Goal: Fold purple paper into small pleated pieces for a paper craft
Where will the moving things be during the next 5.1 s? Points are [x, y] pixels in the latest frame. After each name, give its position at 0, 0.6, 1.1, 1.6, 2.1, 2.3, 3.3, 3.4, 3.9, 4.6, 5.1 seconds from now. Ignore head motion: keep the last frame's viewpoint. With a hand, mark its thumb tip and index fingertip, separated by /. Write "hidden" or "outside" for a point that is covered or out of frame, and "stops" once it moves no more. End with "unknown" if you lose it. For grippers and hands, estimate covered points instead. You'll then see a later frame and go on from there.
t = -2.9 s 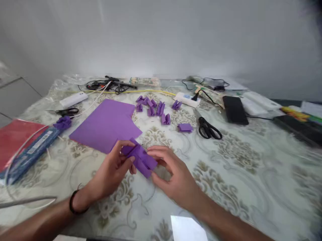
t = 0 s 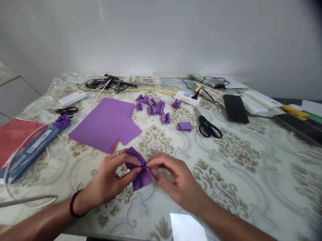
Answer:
folded purple paper piece: [139, 167] [135, 169] [138, 166] [142, 157] [140, 161] [140, 160] [141, 156] [141, 156] [142, 157] [140, 159] [144, 155]
left hand: [140, 167]/[140, 166] [138, 172]/[135, 154] [138, 168]/[141, 152] [127, 169]/[140, 166] [138, 191]/[145, 177] [139, 188]/[140, 179] [141, 172]/[141, 162] [142, 176]/[142, 165] [138, 167]/[137, 165] [132, 168]/[135, 171] [136, 162]/[135, 157]
right hand: [151, 169]/[146, 169] [144, 176]/[146, 180] [147, 171]/[153, 179] [152, 161]/[155, 168] [149, 165]/[154, 172] [149, 166]/[155, 173] [151, 164]/[156, 172] [151, 163]/[156, 171] [152, 162]/[154, 171] [149, 165]/[150, 174] [152, 163]/[152, 169]

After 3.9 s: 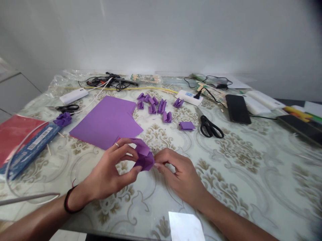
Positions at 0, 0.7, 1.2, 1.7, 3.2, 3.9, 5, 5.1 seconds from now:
left hand: [139, 166]/[139, 164] [133, 167]/[136, 169] [137, 160]/[136, 156] [137, 157]/[142, 158] [135, 159]/[132, 151] [142, 168]/[137, 154] [142, 166]/[143, 172] [141, 166]/[143, 163]
right hand: [154, 161]/[156, 170] [151, 164]/[151, 173] [153, 162]/[153, 168] [156, 162]/[155, 169] [154, 169]/[151, 168] [152, 164]/[157, 165] [151, 163]/[156, 162] [151, 163]/[156, 162]

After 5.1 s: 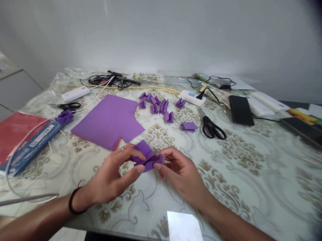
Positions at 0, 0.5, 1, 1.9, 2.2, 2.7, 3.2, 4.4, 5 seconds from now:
folded purple paper piece: [147, 157] [144, 172] [147, 181] [146, 171] [149, 174] [146, 169] [147, 170] [140, 168] [146, 171]
left hand: [143, 165]/[145, 162] [146, 170]/[149, 162] [149, 176]/[145, 172] [144, 166]/[145, 153] [146, 167]/[147, 156] [143, 160]/[144, 154] [143, 160]/[145, 155] [140, 164]/[147, 156] [141, 168]/[152, 162]
right hand: [153, 163]/[158, 162] [153, 169]/[153, 170] [154, 172]/[150, 169] [151, 162]/[149, 159] [154, 160]/[152, 161] [158, 164]/[156, 162] [156, 162]/[150, 159] [157, 166]/[152, 171] [156, 166]/[164, 166]

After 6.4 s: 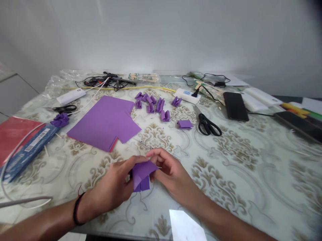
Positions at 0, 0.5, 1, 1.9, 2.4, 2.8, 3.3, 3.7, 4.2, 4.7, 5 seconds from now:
folded purple paper piece: [142, 174] [142, 173] [152, 174] [149, 181] [147, 184] [144, 181] [144, 178] [145, 177] [145, 184] [143, 178] [142, 175]
left hand: [135, 172]/[150, 162] [136, 172]/[149, 165] [147, 191]/[155, 173] [145, 172]/[146, 171] [145, 172]/[144, 177] [141, 164]/[137, 169] [142, 162]/[138, 168] [143, 166]/[140, 170] [144, 169]/[142, 177] [141, 163]/[141, 163] [140, 162]/[141, 162]
right hand: [147, 168]/[146, 158] [144, 167]/[145, 164] [151, 162]/[150, 164] [148, 172]/[150, 177] [148, 172]/[148, 179] [150, 166]/[147, 175] [150, 163]/[154, 178] [146, 166]/[152, 177] [145, 168]/[147, 176] [149, 162]/[155, 173] [154, 153]/[151, 166]

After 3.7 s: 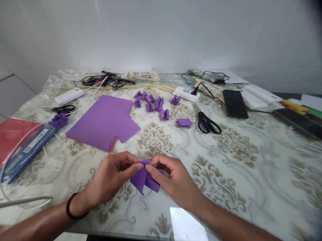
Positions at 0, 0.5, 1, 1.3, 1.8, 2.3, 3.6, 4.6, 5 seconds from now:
folded purple paper piece: [144, 177] [144, 184] [143, 177] [141, 175] [145, 168] [144, 169] [144, 165] [143, 165] [139, 165]
left hand: [142, 165]/[139, 170] [144, 169]/[142, 176] [140, 163]/[140, 162] [139, 162]/[140, 161] [142, 163]/[138, 169] [141, 163]/[138, 166] [137, 159]/[138, 159] [138, 166]/[140, 143] [132, 159]/[139, 151]
right hand: [145, 165]/[152, 176] [145, 167]/[147, 175] [148, 161]/[154, 172] [153, 152]/[151, 165] [149, 158]/[152, 166] [149, 159]/[154, 166] [149, 154]/[152, 162] [149, 155]/[152, 158] [147, 164]/[147, 147]

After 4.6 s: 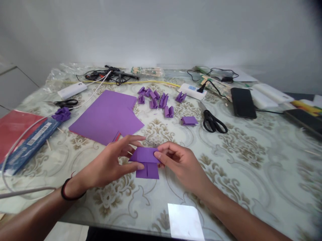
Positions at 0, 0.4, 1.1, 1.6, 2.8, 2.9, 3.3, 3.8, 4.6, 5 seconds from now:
folded purple paper piece: [146, 161] [143, 161] [148, 157] [149, 151] [149, 150] [149, 149] [148, 151] [146, 151] [142, 153] [144, 151]
left hand: [142, 163]/[144, 140] [136, 156]/[143, 147] [140, 152]/[139, 164] [144, 158]/[142, 164] [139, 150]/[140, 150] [139, 149]/[140, 150] [141, 154]/[138, 153] [143, 158]/[140, 150] [145, 160]/[143, 170] [144, 154]/[138, 164]
right hand: [153, 152]/[156, 155] [151, 160]/[152, 144] [155, 157]/[156, 162] [153, 152]/[158, 163] [155, 154]/[159, 159] [155, 153]/[159, 159] [153, 153]/[158, 159] [151, 155]/[157, 163] [152, 157]/[162, 169] [152, 158]/[162, 171]

